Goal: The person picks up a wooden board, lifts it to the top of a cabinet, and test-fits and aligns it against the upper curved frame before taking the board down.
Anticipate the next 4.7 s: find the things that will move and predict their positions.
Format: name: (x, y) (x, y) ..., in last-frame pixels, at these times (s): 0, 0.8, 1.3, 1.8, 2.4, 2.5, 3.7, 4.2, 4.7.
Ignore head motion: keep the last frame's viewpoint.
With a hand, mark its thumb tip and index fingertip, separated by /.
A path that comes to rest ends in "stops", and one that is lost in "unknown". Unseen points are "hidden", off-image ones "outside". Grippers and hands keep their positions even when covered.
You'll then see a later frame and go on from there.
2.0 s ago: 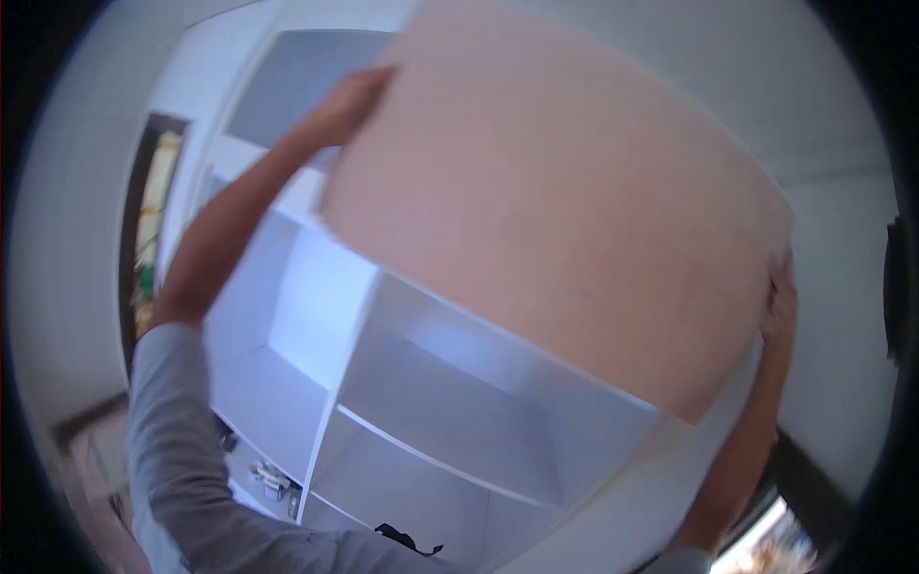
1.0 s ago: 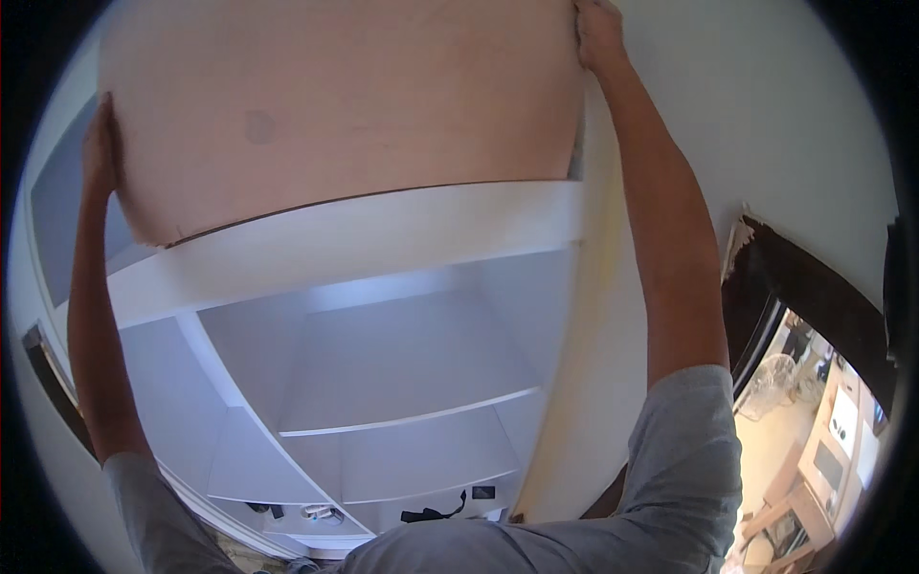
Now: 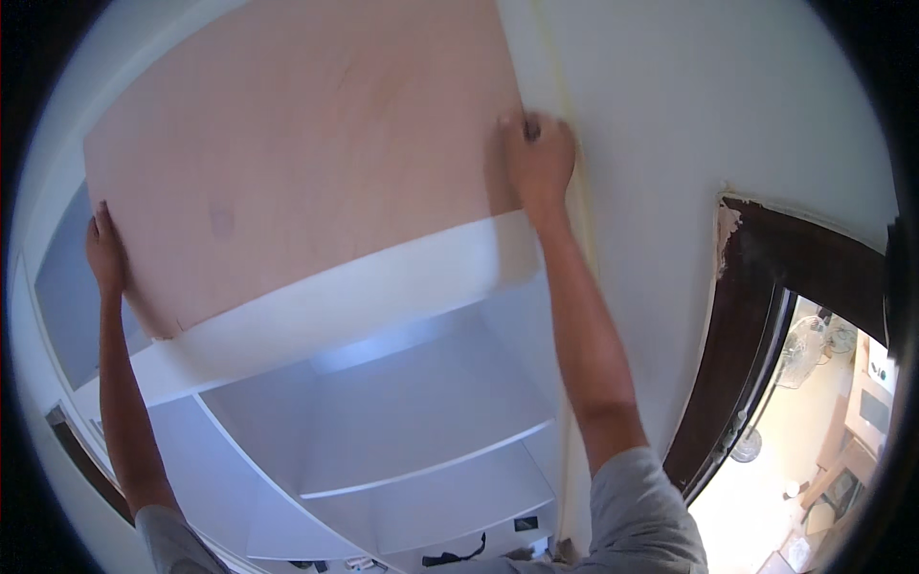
rectangular plywood board: (280, 143) (289, 136) (298, 139) (297, 137) (276, 146) (274, 145) (293, 125) (256, 129) (260, 127)
left hand: (100, 203)/(107, 209) (95, 208)/(94, 215) (91, 207)/(91, 214) (97, 206)/(95, 220) (99, 201)/(104, 215) (98, 202)/(103, 217) (118, 219)/(112, 204) (144, 258)/(129, 255) (137, 264)/(139, 267)
right hand: (508, 111)/(521, 118) (519, 162)/(530, 146) (521, 173)/(523, 156) (523, 166)/(532, 150) (553, 208)/(548, 197) (555, 210)/(549, 200) (521, 98)/(559, 90) (528, 93)/(556, 92) (541, 83)/(560, 89)

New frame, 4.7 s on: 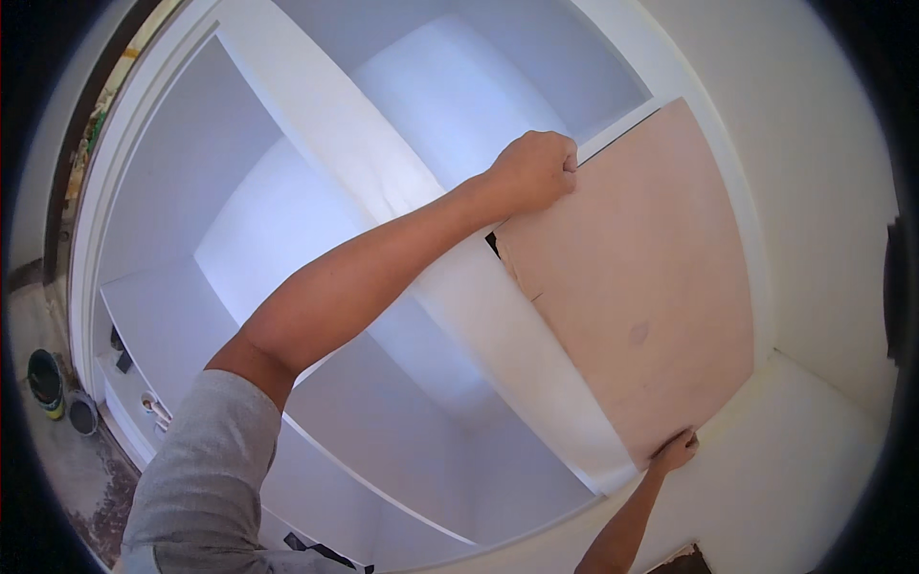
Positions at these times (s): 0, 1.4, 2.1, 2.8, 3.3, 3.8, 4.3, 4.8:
rectangular plywood board: (668, 287) (667, 283) (672, 289) (669, 285) (670, 295) (671, 300) (668, 309) (663, 321)
left hand: (569, 177)/(559, 173) (570, 177)/(552, 174) (577, 174)/(561, 169) (569, 176)/(548, 174) (567, 168)/(561, 158) (557, 159)/(553, 146) (576, 180)/(548, 141) (563, 163)/(521, 105)
right hand: (695, 422)/(690, 426) (701, 429)/(696, 434) (707, 426)/(698, 431) (699, 423)/(691, 431) (695, 427)/(691, 430) (694, 420)/(692, 431) (691, 423)/(693, 431) (667, 444)/(676, 440)

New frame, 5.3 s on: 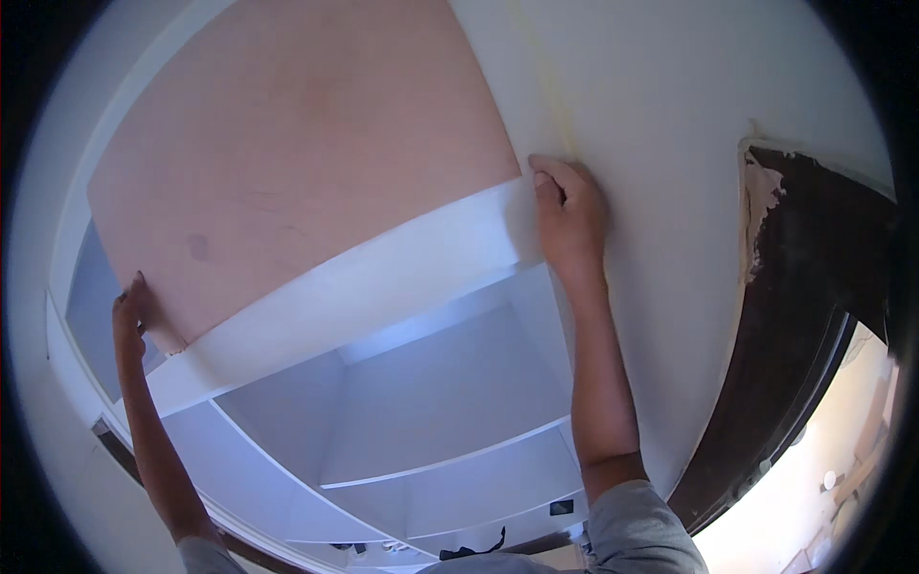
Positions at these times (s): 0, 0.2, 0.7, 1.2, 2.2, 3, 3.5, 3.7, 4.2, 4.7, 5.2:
rectangular plywood board: (266, 155) (262, 150) (248, 139) (265, 143) (259, 142) (233, 162) (238, 144) (239, 138) (209, 148) (217, 160) (189, 175)
left hand: (136, 272)/(136, 284) (132, 273)/(132, 285) (134, 265)/(140, 277) (131, 262)/(137, 276) (126, 259)/(128, 275) (143, 256)/(133, 280) (152, 258)/(136, 277) (151, 255)/(136, 268) (137, 268)/(136, 272) (139, 264)/(141, 262) (104, 292)/(113, 295)
right hand: (543, 174)/(538, 160) (536, 168)/(536, 152) (417, 33)/(444, 19) (468, 90)/(481, 74) (463, 146)/(486, 116) (450, 56)/(496, 32) (429, 14)/outside (440, 6)/outside (271, 13)/outside outside outside

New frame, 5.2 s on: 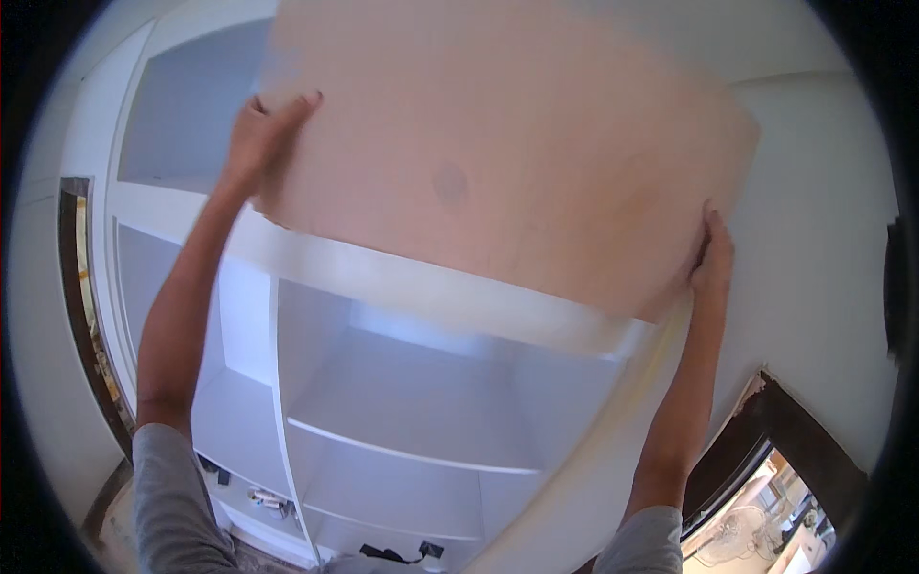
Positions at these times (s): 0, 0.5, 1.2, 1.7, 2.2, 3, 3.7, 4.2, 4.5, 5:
rectangular plywood board: (517, 129) (375, 296) (299, 517) (333, 550) (300, 547) (306, 534) (313, 518) (265, 526) outside hidden
left hand: (318, 92)/(290, 97) (187, 327)/(177, 315) (148, 499)/(164, 498) (163, 500)/(175, 501) (161, 530)/(166, 527) (151, 530)/(159, 524) (152, 520)/(162, 516) (134, 545)/(146, 535) unknown
right hand: (711, 201)/(703, 202) (628, 339)/(625, 332) (461, 478)/(467, 467) (465, 490)/(470, 480) (435, 505)/(432, 499) (415, 521)/(419, 513) (412, 508)/(417, 513) (392, 447)/(391, 437) (238, 537)/(238, 524) (147, 553)/(148, 542)

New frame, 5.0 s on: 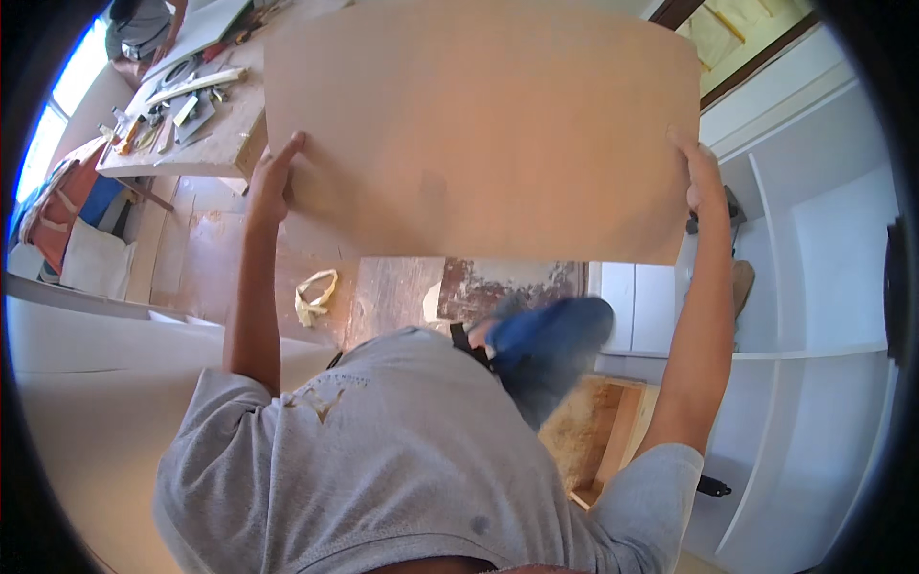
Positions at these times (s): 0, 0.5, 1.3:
rectangular plywood board: (488, 122) (515, 128) (401, 73)
left hand: (298, 128)/(305, 132) (374, 120)/(365, 138) (319, 121)/(318, 135)
right hand: (674, 124)/(667, 128) (637, 114)/(632, 119) (474, 21)/(476, 30)

